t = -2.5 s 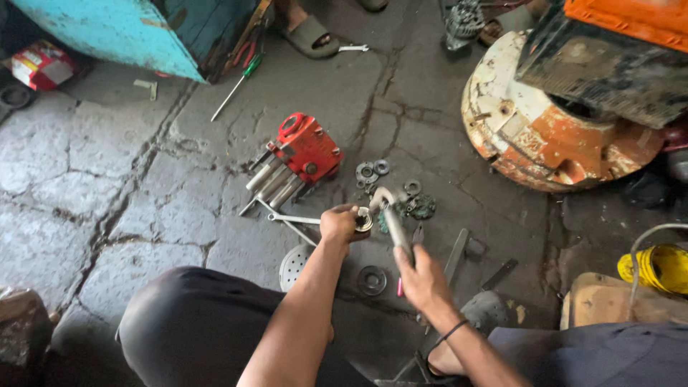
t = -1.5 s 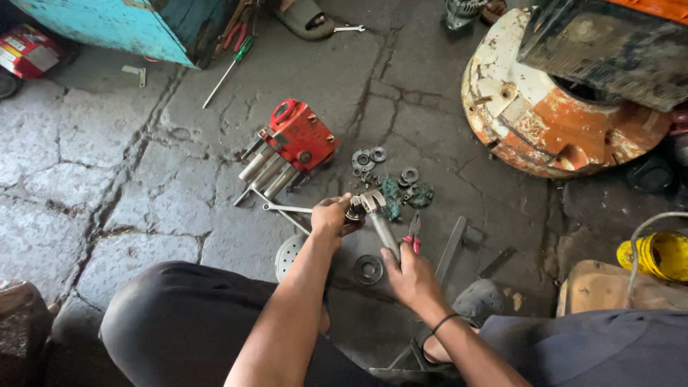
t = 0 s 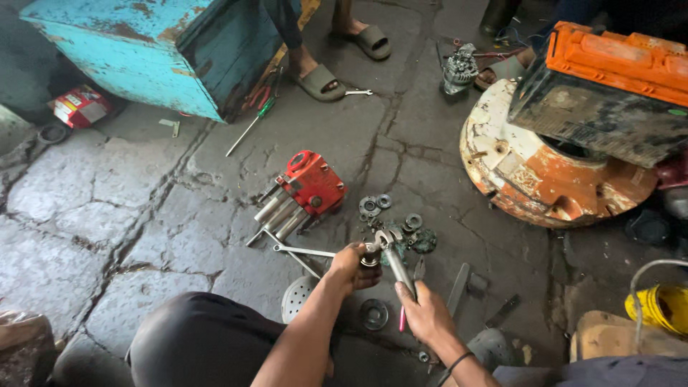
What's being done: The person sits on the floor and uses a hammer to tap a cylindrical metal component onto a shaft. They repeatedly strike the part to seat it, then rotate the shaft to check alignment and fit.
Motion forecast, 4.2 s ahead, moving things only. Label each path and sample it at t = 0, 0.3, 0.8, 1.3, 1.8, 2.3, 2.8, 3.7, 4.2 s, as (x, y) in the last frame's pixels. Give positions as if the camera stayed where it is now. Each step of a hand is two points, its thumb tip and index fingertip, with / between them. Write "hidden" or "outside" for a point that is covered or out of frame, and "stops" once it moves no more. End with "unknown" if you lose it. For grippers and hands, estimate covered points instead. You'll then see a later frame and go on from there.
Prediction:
steel claw hammer: (397, 267) (398, 263) (419, 262) (408, 268) (409, 269) (411, 267) (429, 255) (413, 262) (433, 252)
steel crankshaft with bearing: (369, 261) (372, 255) (373, 254) (374, 257) (376, 252) (373, 250) (378, 253) (379, 243) (383, 249)
left hand: (361, 245)/(369, 247) (366, 241)/(377, 244) (369, 238)/(378, 247) (370, 240)/(378, 247) (373, 245)/(381, 243) (369, 242)/(374, 235) (375, 240)/(378, 240) (372, 234)/(376, 236) (377, 239)/(381, 238)
right hand: (398, 284)/(410, 297) (399, 281)/(409, 293) (407, 276)/(420, 284) (400, 284)/(418, 292) (401, 281)/(420, 288) (401, 280)/(421, 282) (416, 262)/(428, 263) (404, 279)/(423, 285) (419, 259)/(438, 259)

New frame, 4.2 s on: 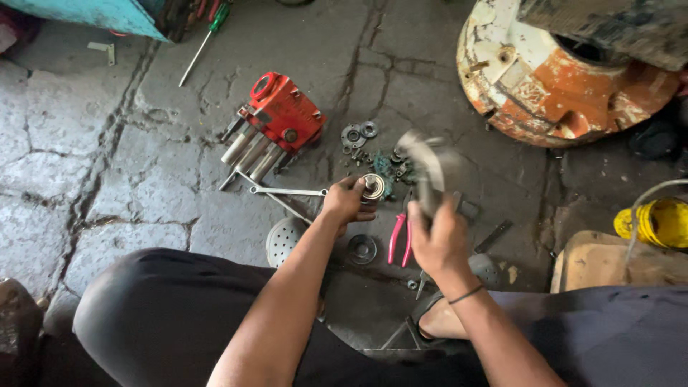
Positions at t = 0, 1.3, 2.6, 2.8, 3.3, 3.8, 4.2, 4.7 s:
steel claw hammer: (427, 193) (409, 196) (423, 197) (399, 212) (416, 200) (476, 180) (489, 222) (477, 216)
steel crankshaft with bearing: (370, 190) (365, 192) (364, 199) (362, 199) (338, 191) (355, 198) (407, 220) (416, 207)
left hand: (363, 180)/(368, 178) (360, 175)/(363, 180) (360, 182)/(362, 181) (360, 183)/(362, 183) (339, 196)/(338, 174) (341, 152)/(344, 171) (353, 77)/(375, 124) (379, 148)/(421, 97)
right hand: (412, 202)/(433, 200) (399, 211)/(418, 220) (409, 212)/(420, 210) (397, 229)/(413, 227) (405, 219)/(425, 231) (452, 191)/(450, 209) (495, 223)/(479, 255) (464, 227)/(452, 248)

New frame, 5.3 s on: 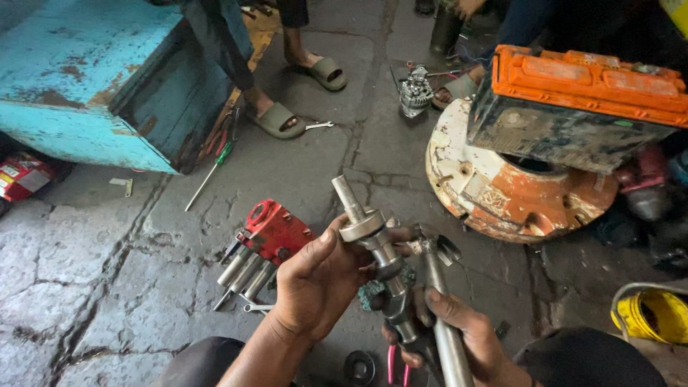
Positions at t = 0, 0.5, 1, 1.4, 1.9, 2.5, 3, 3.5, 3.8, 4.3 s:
steel claw hammer: (441, 301) (441, 280) (423, 276) (508, 260) (562, 290) (420, 282) (441, 326) (442, 289) (573, 304) (475, 289)
steel crankshaft with bearing: (391, 277) (396, 261) (361, 259) (331, 273) (319, 277) (312, 261) (315, 276) (312, 270) stops
left hand: (328, 229)/(381, 214) (314, 222)/(333, 227) (386, 258)/(384, 244) (361, 261)/(344, 272) (345, 271)/(327, 271) (339, 263)/(320, 259) (347, 287)/(316, 268) (335, 271)/(317, 269) (338, 265)/(315, 264) (331, 267)/(308, 268)
right hand: (438, 289)/(428, 320) (435, 282)/(426, 304) (408, 308)/(402, 303) (474, 272)/(470, 269) (545, 267)/(541, 277) (402, 307)/(414, 304) (415, 319)/(429, 321) (417, 306)/(427, 299) (406, 327)/(418, 332) (424, 300)/(440, 302)

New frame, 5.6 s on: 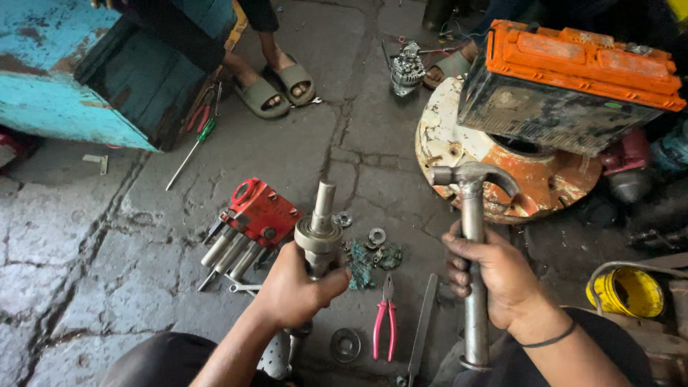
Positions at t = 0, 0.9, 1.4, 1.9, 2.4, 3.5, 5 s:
steel claw hammer: (473, 242) (452, 243) (448, 239) (441, 239) (435, 233) (444, 230) (454, 242)
steel crankshaft with bearing: (310, 279) (332, 266) (331, 262) (331, 255) (350, 269) (366, 292) (315, 239)
left hand: (343, 277)/(333, 275) (366, 248)/(354, 254) (361, 250)/(353, 251) (360, 246)/(348, 247) (380, 277)/(378, 271) (402, 264)/(397, 276) (339, 237)/(331, 227)
right hand: (451, 241)/(454, 241) (439, 225)/(444, 241) (436, 225)/(437, 225) (428, 228)/(428, 229) (429, 224)/(425, 220) (411, 221)/(422, 223) (436, 248)/(437, 252)

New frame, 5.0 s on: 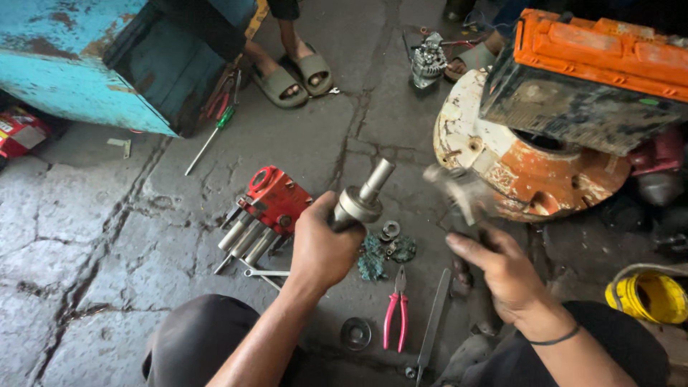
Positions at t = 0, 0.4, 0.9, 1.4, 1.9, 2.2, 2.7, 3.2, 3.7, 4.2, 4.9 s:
steel claw hammer: (473, 236) (463, 239) (466, 238) (511, 217) (524, 219) (481, 239) (469, 242) (466, 238) (470, 235) (461, 241) (551, 225)
steel crankshaft with bearing: (333, 228) (335, 256) (335, 234) (330, 231) (334, 235) (347, 237) (342, 243) (339, 248) (336, 243) (326, 235) (337, 232)
left hand: (357, 227)/(350, 216) (354, 217)/(347, 211) (354, 219)/(353, 212) (353, 225)/(346, 206) (361, 230)/(352, 206) (388, 241)/(378, 213) (375, 247)/(372, 199) (356, 252)/(365, 204) (352, 250)/(354, 203) (346, 229)/(337, 192) (358, 233)/(352, 192)
right hand: (455, 241)/(455, 246) (452, 231)/(452, 245) (458, 224)/(455, 247) (508, 219)/(491, 233) (485, 216)/(492, 221) (452, 232)/(462, 242) (441, 250)/(450, 262) (496, 237)/(497, 237) (449, 251)/(459, 257) (437, 249)/(442, 218) (510, 195)/(510, 224)

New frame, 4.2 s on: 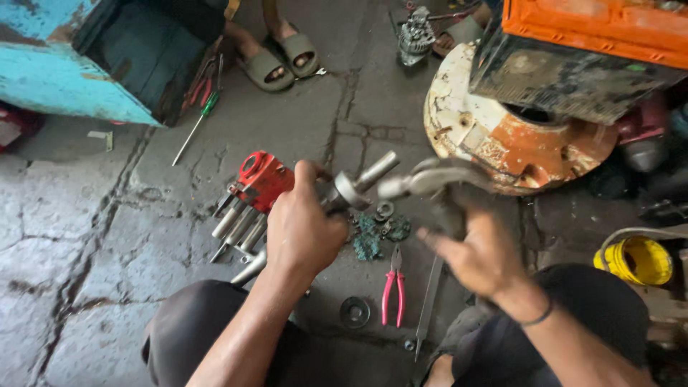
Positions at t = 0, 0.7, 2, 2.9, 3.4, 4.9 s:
steel claw hammer: (451, 215) (541, 194) (559, 199) (543, 181) (536, 203) (467, 220)
steel crankshaft with bearing: (315, 218) (325, 214) (305, 208) (322, 218) (313, 215) (331, 233)
left hand: (335, 211)/(323, 173) (347, 213)/(339, 171) (326, 199)/(313, 169) (352, 221)/(339, 177) (340, 210)/(324, 171) (297, 164)/(338, 184)
right hand: (428, 225)/(432, 193) (500, 165)/(500, 195) (508, 185)/(518, 194) (507, 168)/(520, 176) (470, 203)/(486, 199) (442, 215)/(451, 214)

